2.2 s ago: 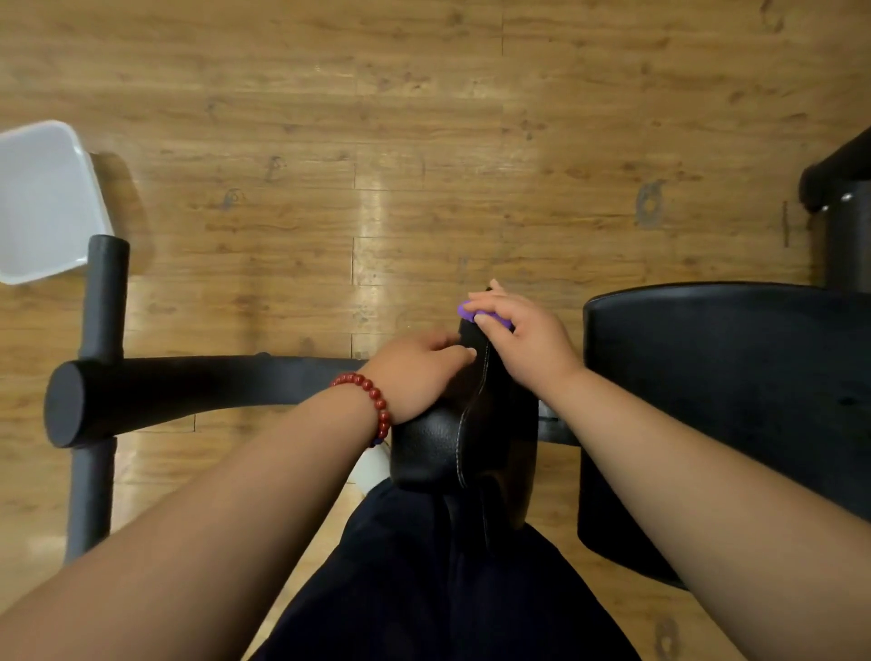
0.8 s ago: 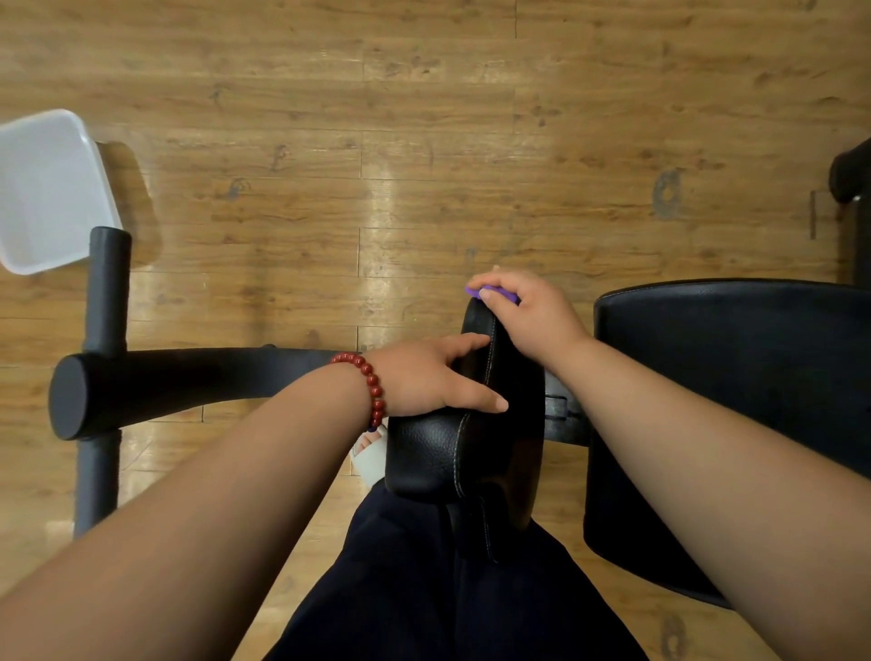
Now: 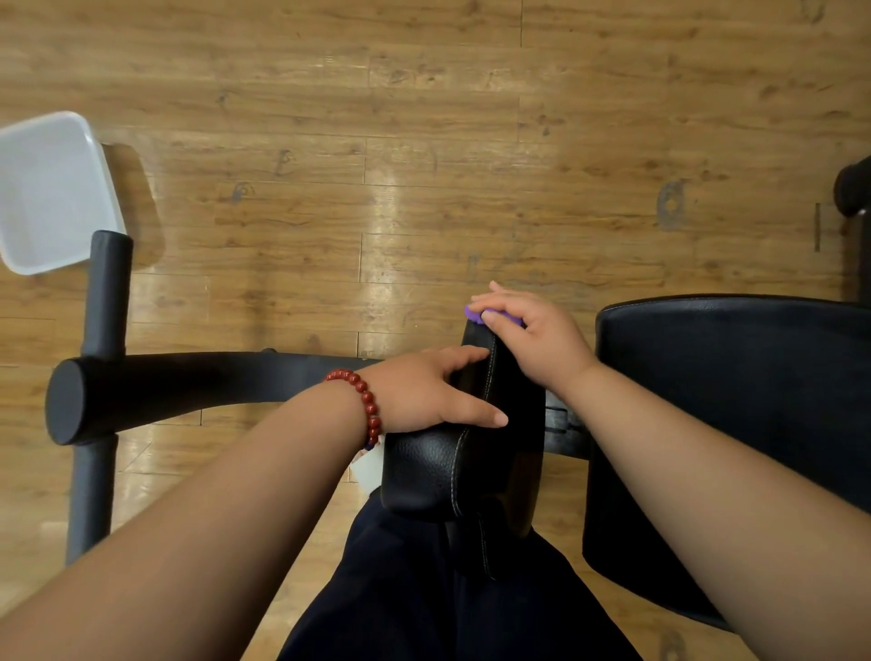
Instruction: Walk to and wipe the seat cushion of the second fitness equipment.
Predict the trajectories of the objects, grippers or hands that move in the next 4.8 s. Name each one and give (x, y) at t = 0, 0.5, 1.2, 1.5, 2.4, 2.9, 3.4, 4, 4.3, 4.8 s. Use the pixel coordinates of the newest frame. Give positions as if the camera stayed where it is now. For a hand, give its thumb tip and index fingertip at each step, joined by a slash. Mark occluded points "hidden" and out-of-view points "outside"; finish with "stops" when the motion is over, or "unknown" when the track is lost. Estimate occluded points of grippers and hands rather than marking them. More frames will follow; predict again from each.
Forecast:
purple scrubber with dark wiping cloth: (491, 318) (499, 294) (494, 333) (497, 361) (523, 466) (514, 533) (487, 517) (466, 522) (462, 531) (484, 517)
left hand: (504, 424)/(488, 348) (511, 421)/(488, 338) (492, 405)/(486, 363) (485, 413)/(485, 380) (475, 479)/(483, 433) (485, 491)/(501, 451) (473, 498)/(507, 457) (464, 512)/(500, 479) (464, 508)/(498, 477) (462, 498)/(499, 475)
right hand: (483, 317)/(465, 311) (494, 287)/(478, 288) (490, 336)/(471, 326) (491, 361)/(469, 353) (520, 460)/(512, 433) (500, 542)/(536, 500) (457, 526)/(518, 506) (431, 521)/(498, 531) (435, 528)/(495, 533) (462, 519)/(512, 516)

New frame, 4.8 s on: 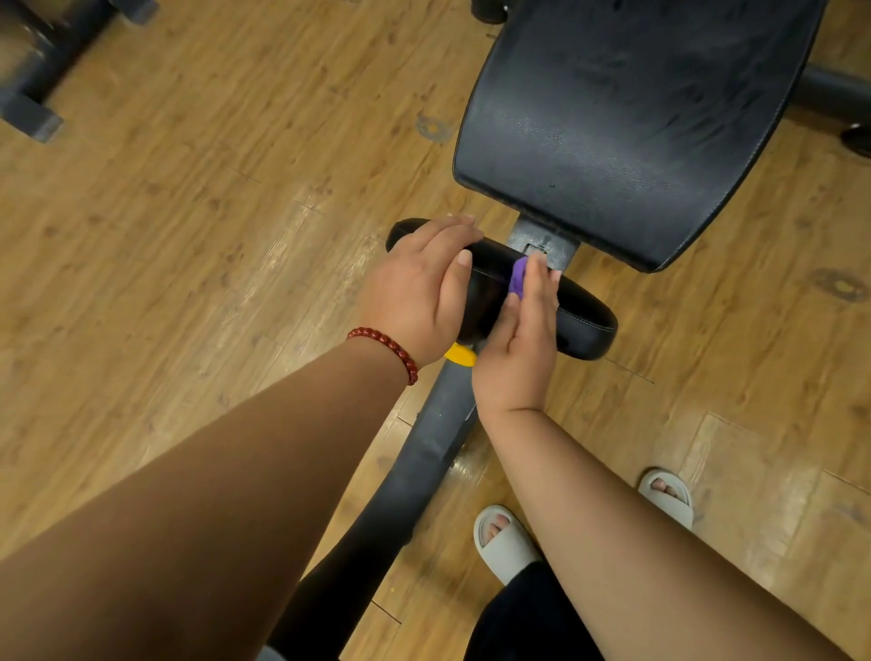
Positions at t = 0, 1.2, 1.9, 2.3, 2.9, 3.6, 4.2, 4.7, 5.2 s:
purple scrubber with dark wiping cloth: (520, 281) (544, 295) (577, 311) (584, 309) (596, 305) (608, 315) stops
left hand: (457, 245)/(474, 234) (479, 258)/(482, 240) (518, 272)/(483, 252) (497, 268)/(487, 258) (572, 310)/(554, 269) (582, 310)/(543, 284) (610, 316)/(554, 289) (606, 315)/(555, 290) (604, 313)/(557, 290)
right hand: (512, 297)/(531, 260) (557, 329)/(553, 278) (568, 301)/(573, 282) (564, 329)/(565, 293) (597, 316)/(601, 287) (611, 325)/(602, 296) (622, 314)/(617, 289) (620, 328)/(620, 298) (617, 322)/(617, 298)

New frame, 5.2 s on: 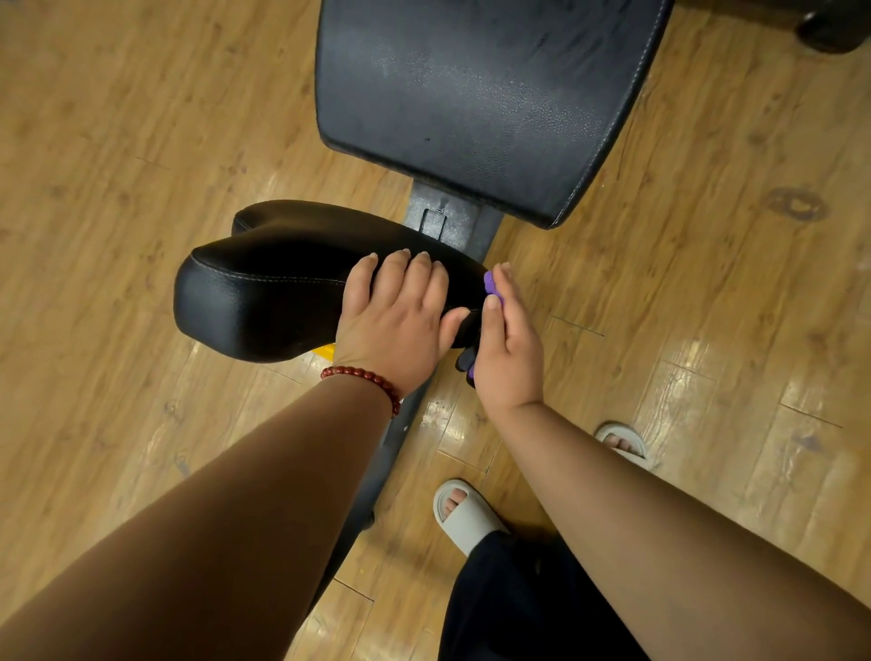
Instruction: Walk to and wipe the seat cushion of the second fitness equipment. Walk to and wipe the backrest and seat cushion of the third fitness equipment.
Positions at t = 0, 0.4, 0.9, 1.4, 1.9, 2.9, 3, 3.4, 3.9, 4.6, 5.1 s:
purple scrubber with dark wiping cloth: (490, 289) (495, 279) (565, 300) (660, 310) outside outside outside outside outside hidden hidden
left hand: (459, 296)/(421, 269) (458, 297)/(420, 271) (453, 303)/(416, 281) (560, 315)/(533, 254) outside/(827, 229) outside outside unknown
right hand: (490, 300)/(495, 269) (507, 284)/(500, 264) (538, 305)/(560, 267) (670, 350)/(664, 284) outside outside outside outside unknown

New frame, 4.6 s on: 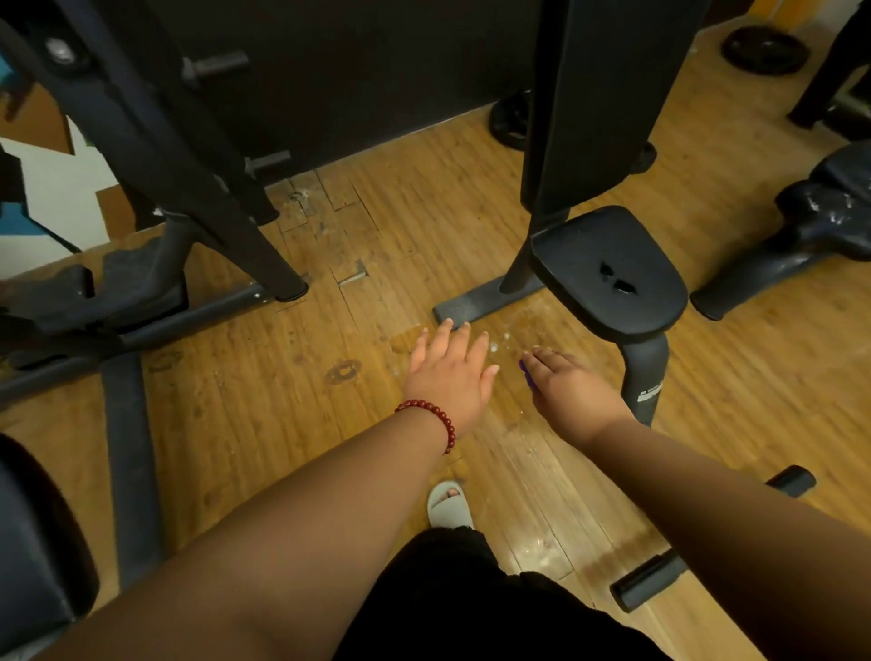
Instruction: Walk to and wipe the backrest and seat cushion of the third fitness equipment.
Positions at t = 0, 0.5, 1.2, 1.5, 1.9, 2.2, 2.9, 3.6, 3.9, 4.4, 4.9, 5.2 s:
purple scrubber with dark wiping cloth: (527, 373) (554, 288) (641, 215) (652, 159) (646, 59) (649, 15) outside outside outside outside outside outside
left hand: (491, 359)/(481, 327) (517, 274)/(509, 247) (616, 204)/(593, 181) (633, 147)/(609, 122) (626, 51)/(607, 24) (630, 4)/outside outside outside outside outside outside outside
right hand: (533, 385)/(521, 342) (558, 290)/(551, 256) (649, 222)/(631, 186) (662, 164)/(642, 126) (656, 68)/(640, 19) (658, 25)/outside outside outside outside outside outside outside

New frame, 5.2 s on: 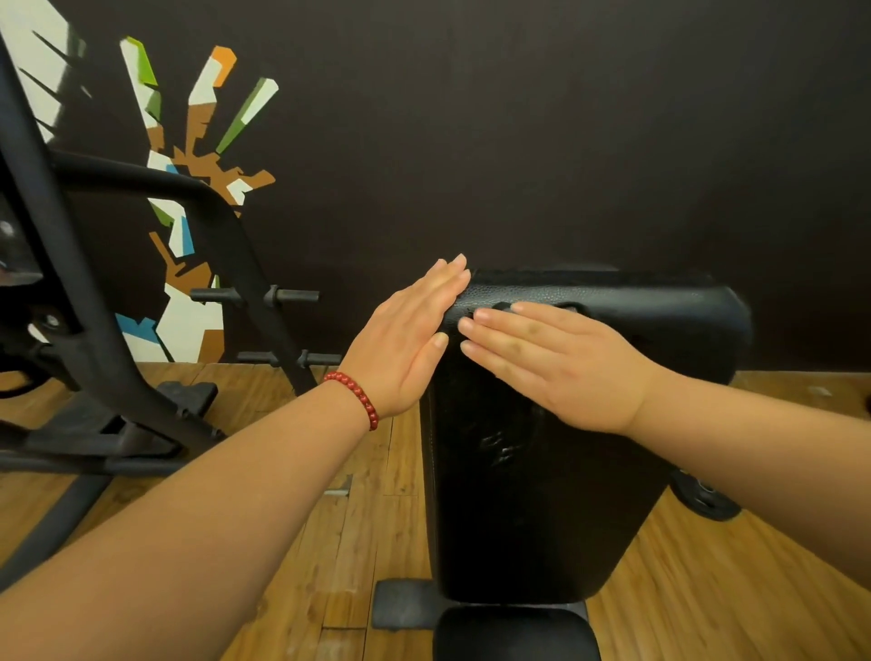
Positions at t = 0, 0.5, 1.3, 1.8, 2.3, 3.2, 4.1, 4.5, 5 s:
purple scrubber with dark wiping cloth: (527, 327) (501, 337) (460, 354) (513, 359) (511, 331) (580, 329) (593, 333) (617, 323) (679, 321)
left hand: (443, 328)/(459, 266) (436, 333)/(461, 266) (433, 333)/(457, 267) (433, 337)/(461, 270) (468, 329)/(463, 269) (537, 336)/(514, 269) (549, 334)/(518, 275) (585, 330)/(552, 262) (607, 329)/(577, 269)
right hand: (512, 359)/(468, 330) (491, 382)/(449, 354) (480, 366)/(439, 330) (498, 383)/(456, 351) (540, 336)/(508, 297) (616, 337)/(592, 294) (630, 336)/(602, 293) (650, 327)/(625, 282) (695, 327)/(694, 283)

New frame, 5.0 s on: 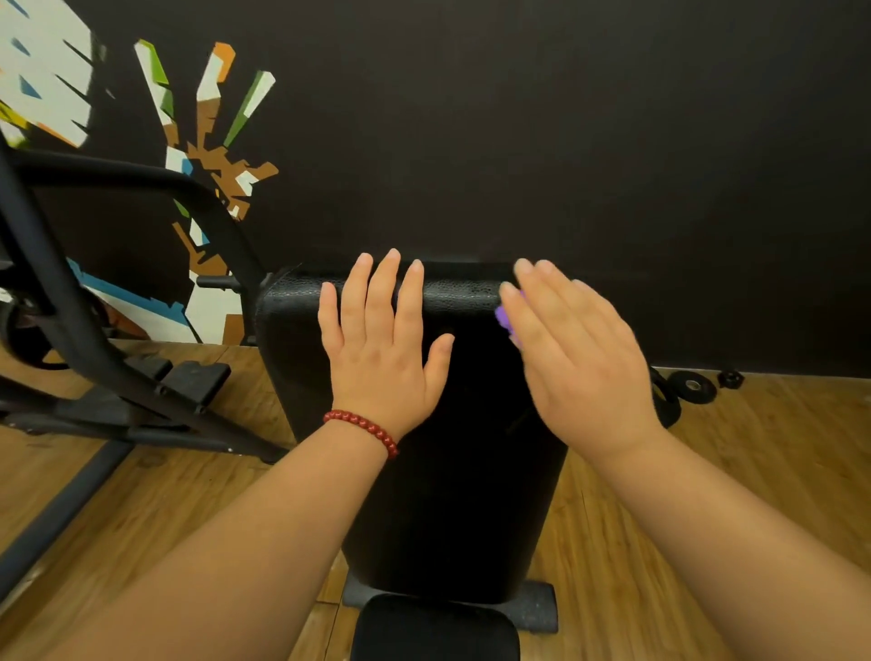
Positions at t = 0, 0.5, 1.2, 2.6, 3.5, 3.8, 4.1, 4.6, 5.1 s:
purple scrubber with dark wiping cloth: (506, 318) (527, 324) (519, 331) (437, 317) (395, 361) (367, 358) (348, 347) (320, 391) (348, 400)
left hand: (441, 324)/(404, 260) (439, 325)/(403, 262) (462, 338)/(407, 257) (343, 342)/(327, 265) (303, 384)/(221, 303) (304, 396)/(208, 310) (304, 418)/(224, 333) (302, 414)/(222, 348) (303, 416)/(247, 348)
right hand: (529, 324)/(517, 276) (532, 336)/(524, 290) (522, 348)/(521, 295) (448, 324)/(415, 272) (377, 383)/(318, 344) (345, 383)/(289, 346) (333, 380)/(265, 340) (320, 412)/(272, 377) (321, 427)/(285, 393)

